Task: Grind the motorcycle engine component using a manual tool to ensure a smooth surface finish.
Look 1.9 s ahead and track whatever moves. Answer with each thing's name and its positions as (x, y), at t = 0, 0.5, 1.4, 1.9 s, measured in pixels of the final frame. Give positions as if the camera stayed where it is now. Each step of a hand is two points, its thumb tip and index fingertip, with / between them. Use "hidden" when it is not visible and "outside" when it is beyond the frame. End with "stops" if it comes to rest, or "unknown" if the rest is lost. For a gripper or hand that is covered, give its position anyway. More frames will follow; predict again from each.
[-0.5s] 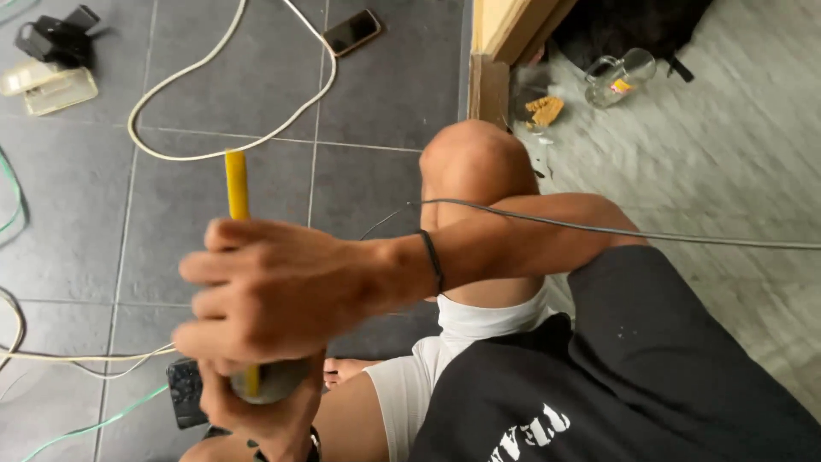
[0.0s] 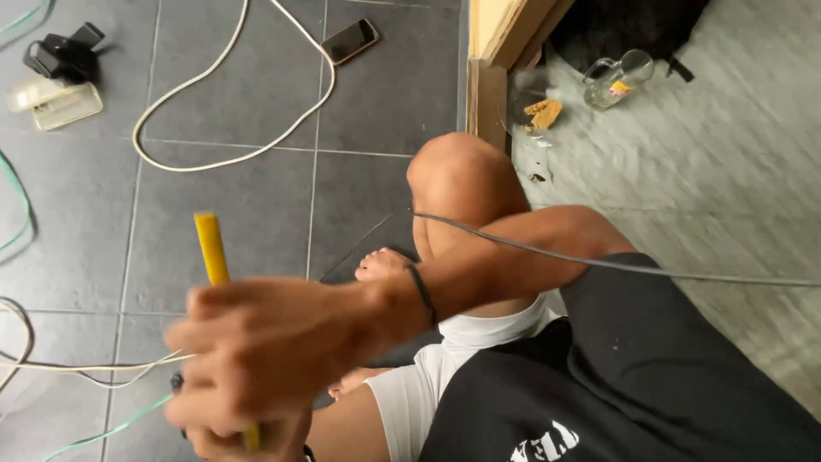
yellow-handled grinding tool: (230, 331) (233, 308) (247, 320) (247, 321)
round grey metal engine component: (265, 395) (259, 408) (250, 424) (254, 413)
left hand: (304, 342)/(205, 373) (292, 335)/(210, 345) (301, 337)/(219, 349) (298, 340)/(203, 362)
right hand: (184, 379)/(230, 382) (183, 376)/(236, 367) (200, 360)/(236, 368) (192, 359)/(244, 365)

